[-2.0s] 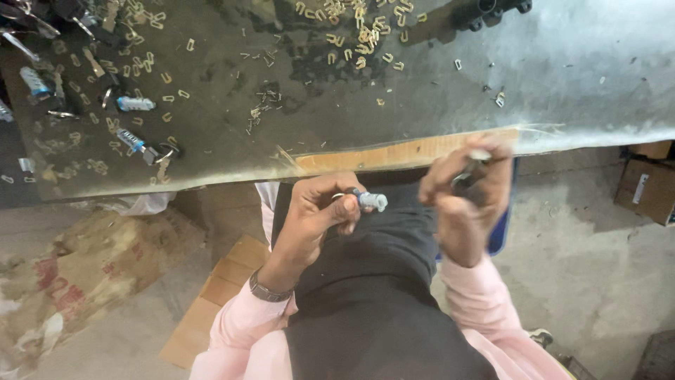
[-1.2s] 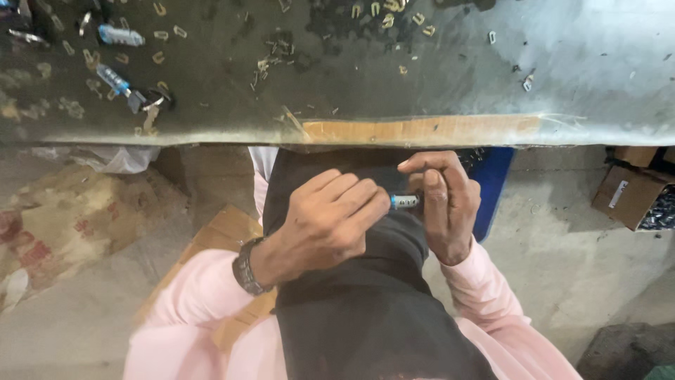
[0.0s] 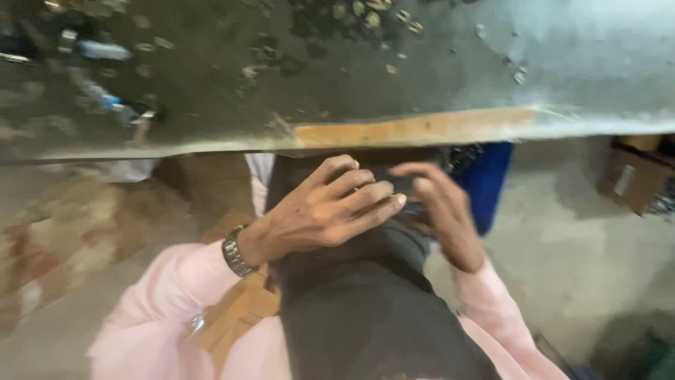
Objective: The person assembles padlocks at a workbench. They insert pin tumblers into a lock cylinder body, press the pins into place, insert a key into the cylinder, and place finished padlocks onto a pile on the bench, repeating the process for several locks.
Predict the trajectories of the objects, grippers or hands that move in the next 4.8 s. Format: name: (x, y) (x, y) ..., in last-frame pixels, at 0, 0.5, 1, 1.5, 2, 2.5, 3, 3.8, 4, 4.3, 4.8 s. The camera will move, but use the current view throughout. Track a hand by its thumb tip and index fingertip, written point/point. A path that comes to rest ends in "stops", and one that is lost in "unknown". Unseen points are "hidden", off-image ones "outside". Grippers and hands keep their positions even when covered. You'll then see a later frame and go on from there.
black tubular lock housing: (413, 207) (509, 173) hidden hidden hidden hidden hidden hidden hidden hidden hidden
lock cylinder with key: (108, 100) (104, 98) (394, 149) (459, 190) (423, 157) (410, 166) (394, 172) (393, 174) (393, 174) (398, 197) (355, 167)
black tubular lock housing: outside outside outside outside outside outside outside outside outside outside (511, 70)
left hand: (371, 210)/(396, 195) (147, 129)/(127, 107) (355, 180)/(349, 152) (393, 119)/(360, 48) (354, 154)/(349, 120) (369, 170)/(366, 161) (370, 174)/(373, 162) (383, 174)/(383, 163) (385, 175)/(383, 156) (388, 204)/(391, 182) (361, 179)/(367, 156)
right hand: (418, 189)/(407, 183) (491, 168)/(493, 154) (412, 152)/(371, 163) (446, 189)/(432, 175) (415, 168)/(407, 143) (412, 178)/(409, 163) (404, 186)/(390, 168) (391, 191)/(401, 174) (386, 193)/(400, 178) (425, 193)/(440, 158) unknown

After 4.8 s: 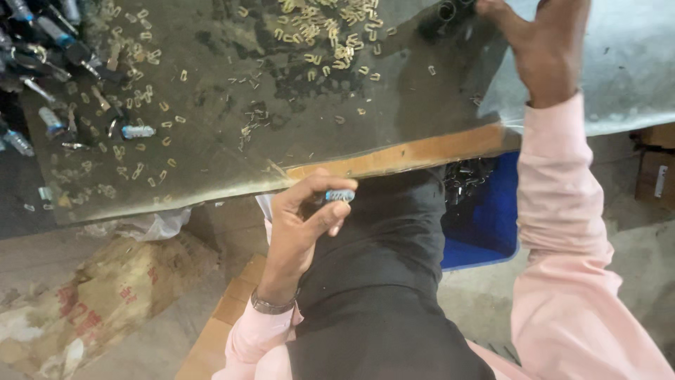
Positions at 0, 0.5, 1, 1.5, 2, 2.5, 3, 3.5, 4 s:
lock cylinder with key: (337, 196) (347, 190) (362, 203) hidden hidden hidden hidden hidden hidden
lock cylinder with key: (135, 132) (135, 132) (135, 132) (135, 132) (165, 140) (414, 198) (389, 189) (388, 200) (380, 201)
black tubular lock housing: (445, 100) (418, 184) (377, 200) (389, 211) hidden hidden hidden hidden hidden
left hand: (344, 206)/(349, 186) (340, 202)/(349, 198) (347, 209)/(342, 205) (362, 231)/(366, 216) (175, 141)/(167, 134) (358, 181)/(339, 132) (346, 200)/(346, 189) (351, 198)/(354, 189) (358, 203)/(357, 188)

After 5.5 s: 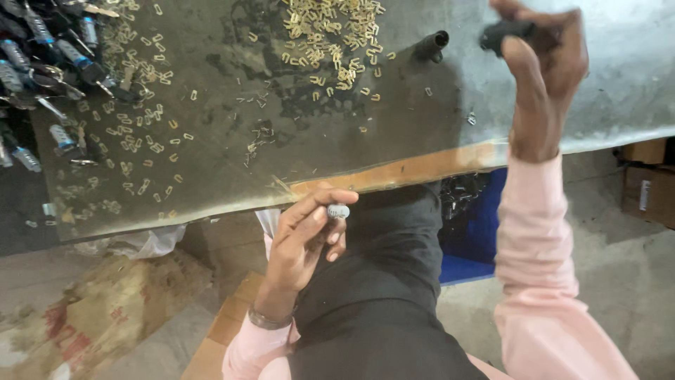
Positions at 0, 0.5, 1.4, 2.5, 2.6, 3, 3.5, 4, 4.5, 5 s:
lock cylinder with key: (336, 212) (354, 229) hidden hidden hidden hidden hidden hidden hidden hidden
lock cylinder with key: hidden hidden hidden (182, 138) (195, 143) (389, 205) (376, 211) (396, 205) (410, 195) (358, 204)
black tubular lock housing: (506, 37) (407, 199) (392, 226) hidden hidden hidden hidden hidden hidden hidden
left hand: (325, 214)/(348, 197) (339, 223)/(345, 227) (363, 251)/(366, 229) (185, 146)/(167, 138) (204, 156)/(189, 152) (318, 196)/(303, 173) (306, 199)/(301, 190) (390, 156)/(371, 106) (348, 212)/(349, 201) (317, 209)/(310, 198)
right hand: (500, 42)/(514, 28) (442, 183)/(407, 190) (403, 210)/(403, 230) (341, 229)/(332, 206) (325, 232)/(313, 205) (380, 208)/(369, 205) (397, 209)/(372, 208) (407, 207)/(396, 205) (416, 202)/(403, 193) (362, 208)/(357, 199)

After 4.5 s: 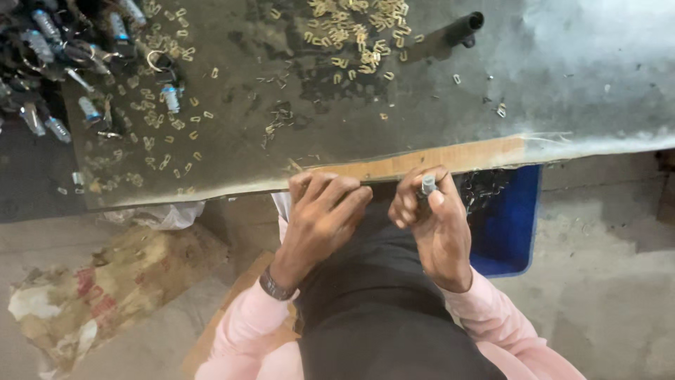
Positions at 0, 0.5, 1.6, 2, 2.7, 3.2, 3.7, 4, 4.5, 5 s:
lock cylinder with key: (428, 187) (373, 193) (423, 166) (495, 165) (393, 138) (373, 129) (368, 151) (380, 162) (432, 172) (441, 190)
black tubular lock housing: (462, 30) (462, 30) (462, 30) (462, 30) (462, 30) (513, 103) (487, 181) (463, 167) (460, 179) (446, 195)
left hand: (363, 200)/(364, 189) (331, 195)/(324, 184) (416, 163)/(414, 151) (488, 164)/(494, 138) (397, 145)/(396, 139) (364, 145)/(383, 122) (369, 154)/(375, 169) (378, 165)/(384, 174) (421, 169)/(414, 184) (421, 198)/(431, 189)
right hand: (433, 194)/(420, 184) (377, 198)/(373, 187) (429, 179)/(428, 168) (482, 179)/(488, 169) (450, 51)/outside (503, 103)/(528, 106) (523, 181)/(491, 162) (507, 155)/(482, 161) (501, 158)/(475, 172) (476, 164)/(464, 185)

